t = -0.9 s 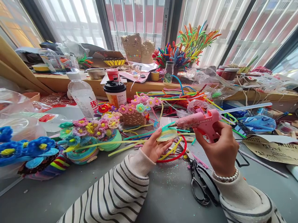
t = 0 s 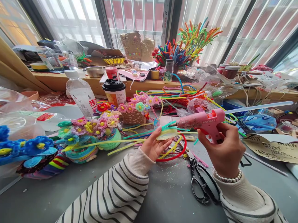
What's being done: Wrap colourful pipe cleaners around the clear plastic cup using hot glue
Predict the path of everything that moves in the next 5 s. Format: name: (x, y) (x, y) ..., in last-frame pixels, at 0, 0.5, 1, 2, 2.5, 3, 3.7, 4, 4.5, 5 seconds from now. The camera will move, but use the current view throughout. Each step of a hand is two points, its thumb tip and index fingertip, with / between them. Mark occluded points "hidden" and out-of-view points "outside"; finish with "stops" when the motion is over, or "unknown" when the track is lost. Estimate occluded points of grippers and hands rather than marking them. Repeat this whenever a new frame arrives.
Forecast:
pink hot glue gun: (208, 121) (210, 121) (212, 121) (215, 121) (216, 122) (218, 121) stops
teal pipe cleaner: (172, 123) (173, 123) (173, 123) (174, 123) (175, 123) (175, 122) (176, 122) (176, 122) (177, 122) (179, 122)
right hand: (198, 130)/(214, 125) (201, 130)/(215, 126) (202, 130)/(217, 126) (204, 131)/(219, 127) (206, 131)/(221, 127) (207, 131)/(222, 127) stops

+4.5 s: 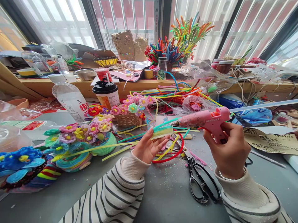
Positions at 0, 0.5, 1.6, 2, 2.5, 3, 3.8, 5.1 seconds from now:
clear plastic cup wrapped with pipe cleaners: (162, 128) (162, 127) (152, 123) (149, 122) (153, 126) (155, 130) (160, 141) (156, 129)
pink hot glue gun: (212, 120) (212, 120) (231, 148) stops
teal pipe cleaner: (171, 121) (173, 121) (173, 120) (172, 120) (171, 124) (171, 128) (166, 146) (156, 133)
left hand: (154, 127)/(162, 128) (153, 128)/(162, 128) (143, 123)/(155, 124) (139, 125)/(154, 124) (141, 128)/(156, 124) (138, 131)/(160, 128) (142, 135)/(166, 136) (143, 123)/(157, 125)
right hand: (204, 130)/(217, 125) (205, 129)/(218, 125) (214, 138)/(215, 126) (179, 125)/(178, 125) (186, 120)/(188, 122) (186, 126)/(186, 121) (185, 147)/(170, 124) (163, 136)/(165, 134)

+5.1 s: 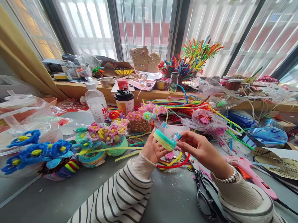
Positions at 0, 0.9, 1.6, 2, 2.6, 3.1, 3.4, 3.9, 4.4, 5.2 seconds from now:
teal pipe cleaner: (168, 140) (166, 134) (168, 142) (166, 139) (169, 140) (170, 141) stops
left hand: (155, 130)/(167, 133) (170, 139)/(166, 132) (162, 136)/(165, 127) (164, 138)/(162, 127) (176, 153)/(163, 129) (179, 156)/(165, 129) (178, 155)/(165, 129) stops
right hand: (176, 144)/(177, 143) (174, 141)/(175, 140) (175, 142)/(176, 141) (175, 144)/(173, 142) (180, 154)/(174, 146) (176, 152)/(173, 151) (176, 151)/(173, 149) (177, 152)/(176, 151) (177, 151)/(176, 151) (177, 150)/(178, 152)

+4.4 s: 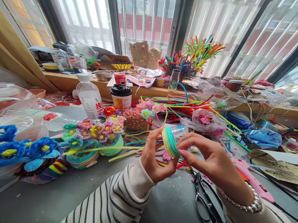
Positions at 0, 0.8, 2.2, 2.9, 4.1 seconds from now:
clear plastic cup wrapped with pipe cleaners: (174, 139) (174, 140) (174, 139) (159, 128) (160, 127)
teal pipe cleaner: (172, 142) (173, 142) (172, 142) (171, 142) (175, 150)
left hand: (177, 159)/(167, 130) (176, 159)/(167, 130) (176, 159)/(166, 129) (155, 132)/(156, 125) (153, 131)/(156, 122)
right hand: (180, 153)/(178, 154) (179, 152)/(180, 155) (179, 153)/(175, 155) (199, 139)/(195, 141) (200, 145)/(195, 137)

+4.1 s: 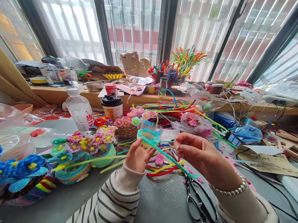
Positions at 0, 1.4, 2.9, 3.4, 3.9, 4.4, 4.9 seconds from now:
clear plastic cup wrapped with pipe cleaners: (150, 134) (153, 139) (156, 141) (156, 147) (149, 134) (145, 138) (146, 140)
pink hot glue gun: (231, 165) (231, 165) (231, 165) (231, 165) (227, 164) (237, 153) (179, 132)
teal pipe cleaner: (165, 154) (166, 148) (172, 145) (156, 188) (167, 149) (167, 131) (152, 133)
left hand: (142, 138)/(147, 129) (152, 143)/(152, 134) (149, 138)/(153, 138) (141, 144)/(156, 141) (138, 134)/(150, 132) (137, 137)/(144, 138) (138, 137)/(145, 139)
right hand: (179, 147)/(176, 141) (171, 147)/(174, 146) (192, 161)/(190, 152) (231, 192)/(228, 187) (220, 167)/(231, 170) (230, 160)/(244, 157) (173, 140)/(184, 131)

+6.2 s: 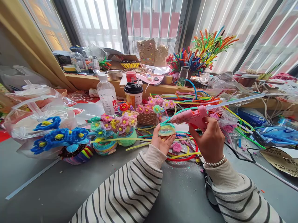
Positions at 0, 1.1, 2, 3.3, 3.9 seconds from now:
clear plastic cup wrapped with pipe cleaners: (167, 128) (167, 125) (166, 123) (167, 122) (166, 121)
pink hot glue gun: (196, 117) (201, 117) (205, 116) (214, 116) (216, 116)
teal pipe cleaner: (176, 114) (169, 120) (169, 119) (175, 117) (176, 116)
left hand: (159, 124)/(168, 127) (159, 123)/(168, 126) (159, 122)/(167, 125) (158, 121)/(170, 122) (157, 121)/(169, 120)
right hand: (191, 124)/(200, 119) (196, 124)/(204, 120) (199, 124)/(209, 120) (206, 124)/(218, 121) (208, 124)/(218, 122)

